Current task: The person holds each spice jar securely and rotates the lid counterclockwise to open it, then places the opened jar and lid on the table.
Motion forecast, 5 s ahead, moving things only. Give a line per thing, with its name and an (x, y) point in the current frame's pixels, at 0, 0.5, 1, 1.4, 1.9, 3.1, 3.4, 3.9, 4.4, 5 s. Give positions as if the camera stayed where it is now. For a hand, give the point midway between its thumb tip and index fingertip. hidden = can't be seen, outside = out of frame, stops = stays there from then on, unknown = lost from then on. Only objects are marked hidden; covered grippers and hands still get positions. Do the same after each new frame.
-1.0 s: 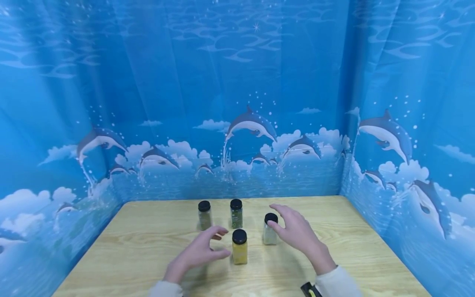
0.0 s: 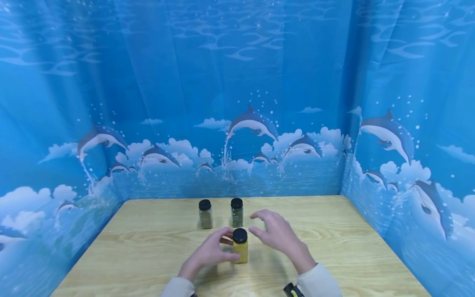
right hand: (249, 223) (243, 227) (240, 228) (238, 229) (237, 230) (236, 234) (236, 235) (236, 238) stops

